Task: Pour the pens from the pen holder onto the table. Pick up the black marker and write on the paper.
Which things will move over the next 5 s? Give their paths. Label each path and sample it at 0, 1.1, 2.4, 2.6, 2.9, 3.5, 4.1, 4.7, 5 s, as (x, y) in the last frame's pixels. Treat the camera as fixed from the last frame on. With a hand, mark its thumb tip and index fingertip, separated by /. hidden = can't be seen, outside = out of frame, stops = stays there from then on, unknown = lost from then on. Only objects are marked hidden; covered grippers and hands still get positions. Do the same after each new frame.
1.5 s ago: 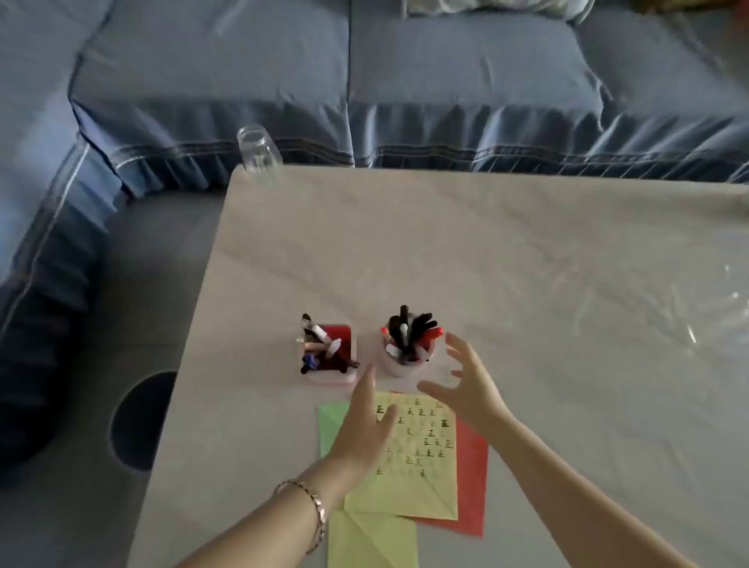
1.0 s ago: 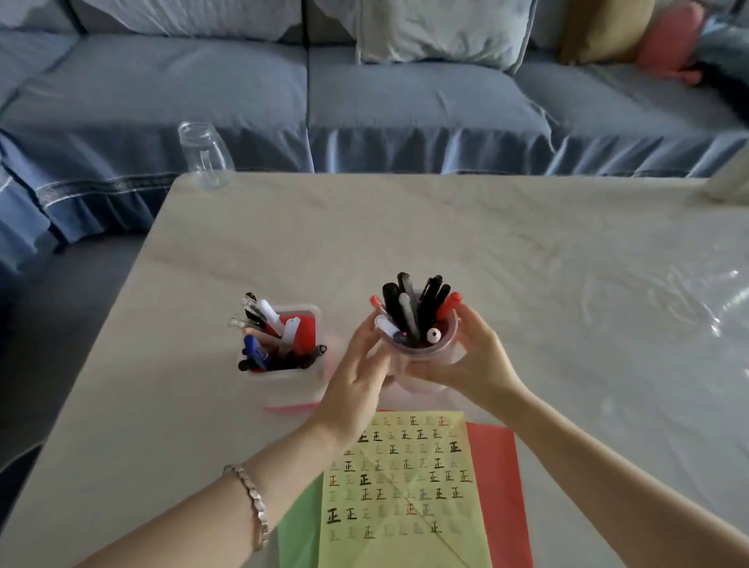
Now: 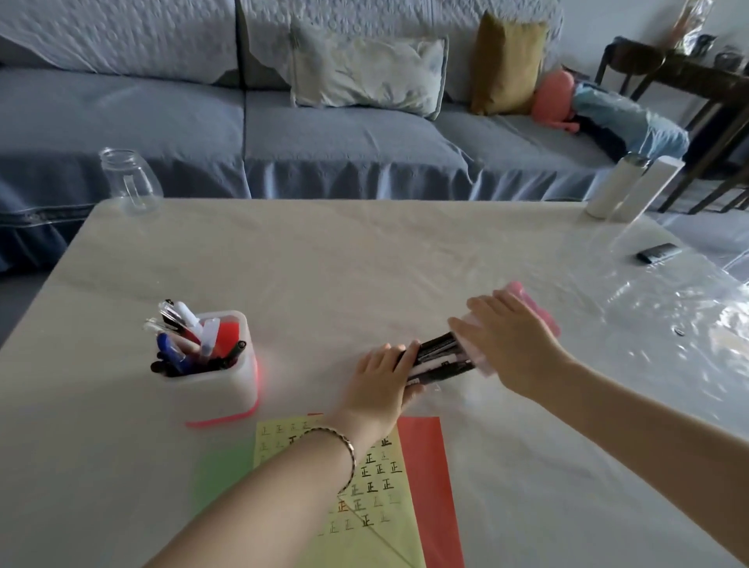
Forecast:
round pink pen holder: (511, 324) (315, 351) stops
square white and red pen holder: (215, 370) (215, 370) (503, 340) (502, 344) (594, 348) (466, 400) (204, 395) (221, 369) (221, 369)
bunch of assorted pens: (190, 341) (190, 341) (452, 363) (453, 376) (469, 397) (454, 389) (441, 382) stops
left hand: (425, 380)/(415, 337) (223, 390)/(140, 324) (462, 396)/(451, 339) (458, 387)/(451, 345) (443, 380)/(444, 345) (479, 459)/(426, 328) (234, 423)/(180, 340) (337, 507)/(351, 473) (482, 540)/(469, 492)
right hand: (484, 349)/(447, 308) (293, 370)/(329, 312) (482, 380)/(461, 317) (510, 394)/(471, 330) (600, 402)/(545, 329) (460, 482)/(477, 346) (390, 489)/(373, 429) (508, 519)/(495, 491) (451, 546)/(441, 523)

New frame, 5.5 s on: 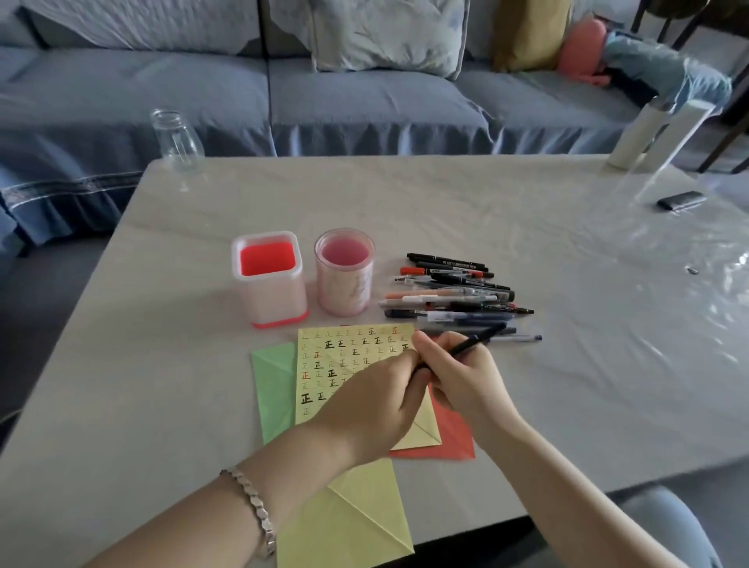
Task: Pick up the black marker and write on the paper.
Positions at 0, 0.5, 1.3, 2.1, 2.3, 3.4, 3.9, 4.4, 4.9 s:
black marker: (466, 345) (448, 341) (482, 369) (464, 370) (462, 371) (463, 370) (463, 369) (472, 369) (446, 358)
left hand: (432, 363)/(446, 363) (330, 356)/(324, 378) (385, 442)/(409, 419) (400, 429)/(412, 403) (400, 430)/(411, 404) (400, 430)/(411, 404) (401, 431)/(410, 405) (400, 433)/(412, 404) (289, 373)/(282, 347)
right hand: (412, 336)/(437, 364) (426, 320)/(441, 347) (456, 347)/(444, 356) (433, 360)/(443, 387) (430, 360)/(440, 387) (433, 366)/(443, 388) (430, 366)/(444, 389) (440, 367)/(451, 385) (409, 343)/(412, 353)

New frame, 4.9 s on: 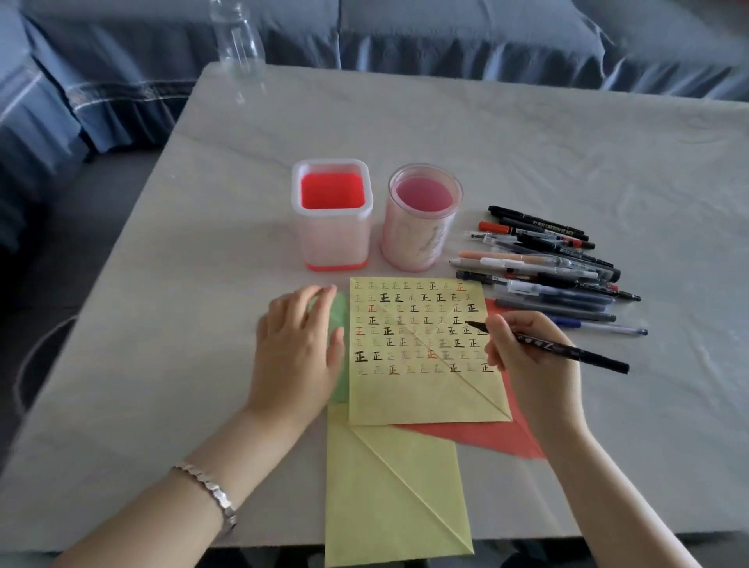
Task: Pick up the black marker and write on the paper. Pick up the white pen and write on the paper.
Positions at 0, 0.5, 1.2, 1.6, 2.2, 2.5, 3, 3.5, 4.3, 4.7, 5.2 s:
black marker: (550, 348) (492, 331) (502, 335) (586, 330) (318, 305) (310, 299) (302, 283) stops
black marker cap: (309, 318) (325, 316) (411, 341) (350, 326) (287, 311) (278, 302) (263, 286) stops
white pen: (524, 267) (524, 267) (524, 267) (524, 267) (524, 267) (510, 264) (477, 244) (480, 298) (499, 364) (451, 369) (424, 377)
left hand: (342, 327)/(336, 295) (337, 317)/(330, 315) (435, 343)/(440, 340) (525, 338)/(477, 337) (293, 321)/(290, 315) (294, 320)/(288, 302) (434, 293)/(436, 320) (424, 330)/(432, 360) (361, 391)/(351, 327) (382, 402)/(370, 348) (365, 405)/(362, 344)
right hand: (489, 315)/(491, 328) (462, 291)/(430, 314) (482, 295)/(477, 334) (536, 302)/(552, 348) (528, 266)/(522, 245) (541, 292)/(529, 266) (461, 278)/(480, 246) (406, 276)/(430, 323) (466, 322)/(452, 353) (408, 327)/(396, 352) (388, 349)/(396, 390)

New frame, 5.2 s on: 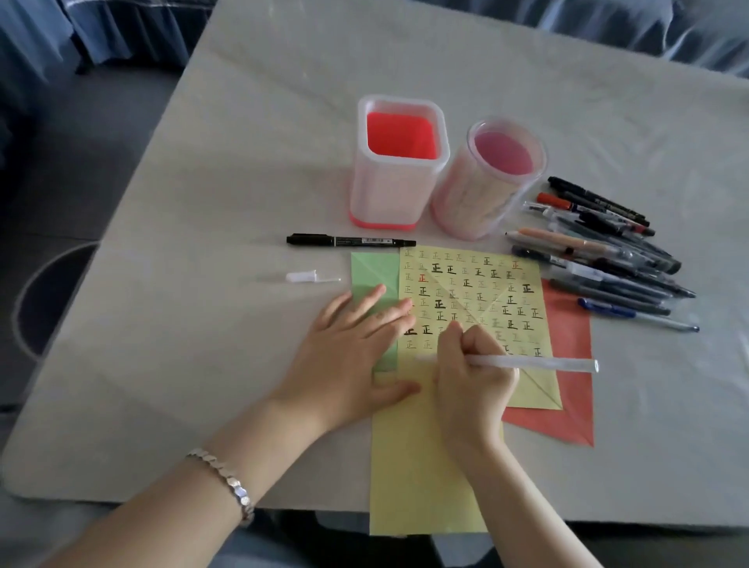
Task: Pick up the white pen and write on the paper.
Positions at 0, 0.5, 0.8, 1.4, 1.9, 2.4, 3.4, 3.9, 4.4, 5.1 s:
white pen: (515, 362) (496, 369) (501, 372) (555, 418) (553, 414) (646, 430) hidden hidden hidden outside
white pen cap: (310, 278) (310, 278) (310, 278) (310, 278) (310, 278) (310, 278) (393, 269) (430, 294) hidden hidden
left hand: (420, 379)/(413, 315) (422, 383)/(415, 312) (421, 384)/(414, 315) (427, 388)/(419, 316) (432, 392)/(422, 316) (431, 421)/(423, 307) (413, 270)/(409, 263) (459, 299)/(467, 286) (384, 234)/(395, 261) outside
right hand: (449, 324)/(461, 369) (441, 329)/(452, 370) (445, 328)/(457, 371) (466, 365)/(462, 365) (455, 381)/(452, 387) (509, 370)/(502, 368) (594, 256)/(498, 282) (574, 262)/(514, 304) (447, 200)/(431, 250) (254, 271)/(238, 267)

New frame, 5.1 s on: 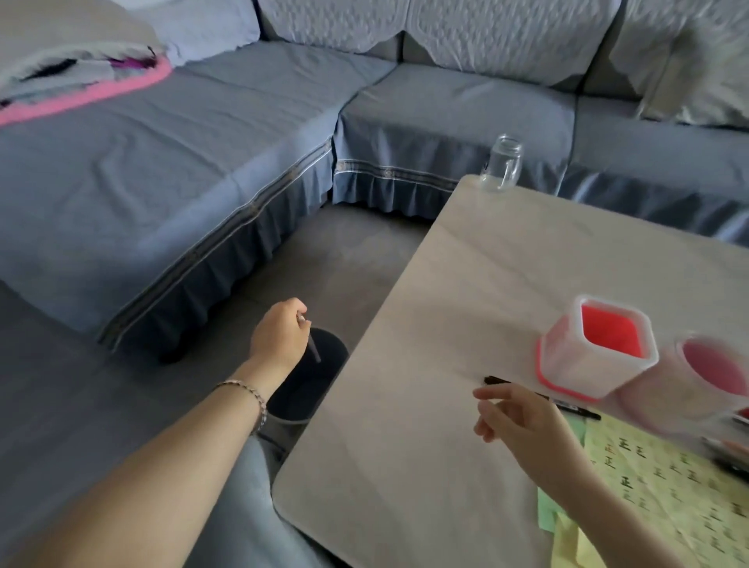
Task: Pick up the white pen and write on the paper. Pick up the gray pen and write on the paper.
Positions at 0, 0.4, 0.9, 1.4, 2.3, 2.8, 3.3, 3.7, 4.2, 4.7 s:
gray pen cap: hidden hidden hidden hidden hidden hidden hidden (534, 434) (517, 424) (517, 424)
left hand: (303, 315)/(301, 306) (522, 400)/(524, 404) (676, 489)/(685, 494) (729, 523)/(736, 507) outside outside (743, 564)/(641, 542) (525, 433)/(524, 445) (581, 566)/(587, 539) outside
right hand: (476, 405)/(469, 399) (599, 481)/(594, 476) outside outside outside (729, 503)/outside (729, 506)/outside outside outside (657, 514)/(667, 554)

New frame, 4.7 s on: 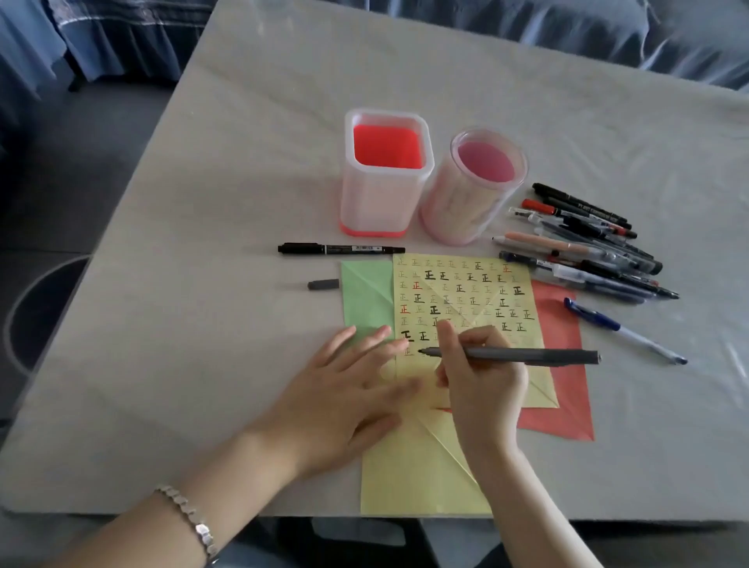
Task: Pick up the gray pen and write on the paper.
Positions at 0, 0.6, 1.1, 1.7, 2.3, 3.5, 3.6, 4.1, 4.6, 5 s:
gray pen: (511, 355) (486, 366) (485, 366) (486, 365) (485, 365) (554, 350) (569, 346) (593, 339) (595, 344) (398, 276)
gray pen cap: (323, 285) (323, 285) (323, 285) (323, 285) (323, 285) (357, 291) (400, 304) (464, 335) (496, 353) (346, 293)
left hand: (401, 411)/(417, 383) (396, 413)/(406, 394) (395, 413)/(405, 394) (395, 411)/(406, 395) (393, 411)/(404, 395) (356, 293)/(355, 295) (405, 314)/(403, 309) (476, 347)/(475, 334) (526, 363)/(528, 355) (355, 301)/(351, 291)
right hand: (444, 322)/(452, 353) (433, 334)/(442, 372) (434, 337)/(441, 372) (437, 340)/(445, 373) (433, 342)/(440, 375) (518, 311)/(497, 343) (536, 303)/(520, 340) (548, 298)/(534, 335) (531, 313)/(542, 349) (603, 328)/(603, 309)

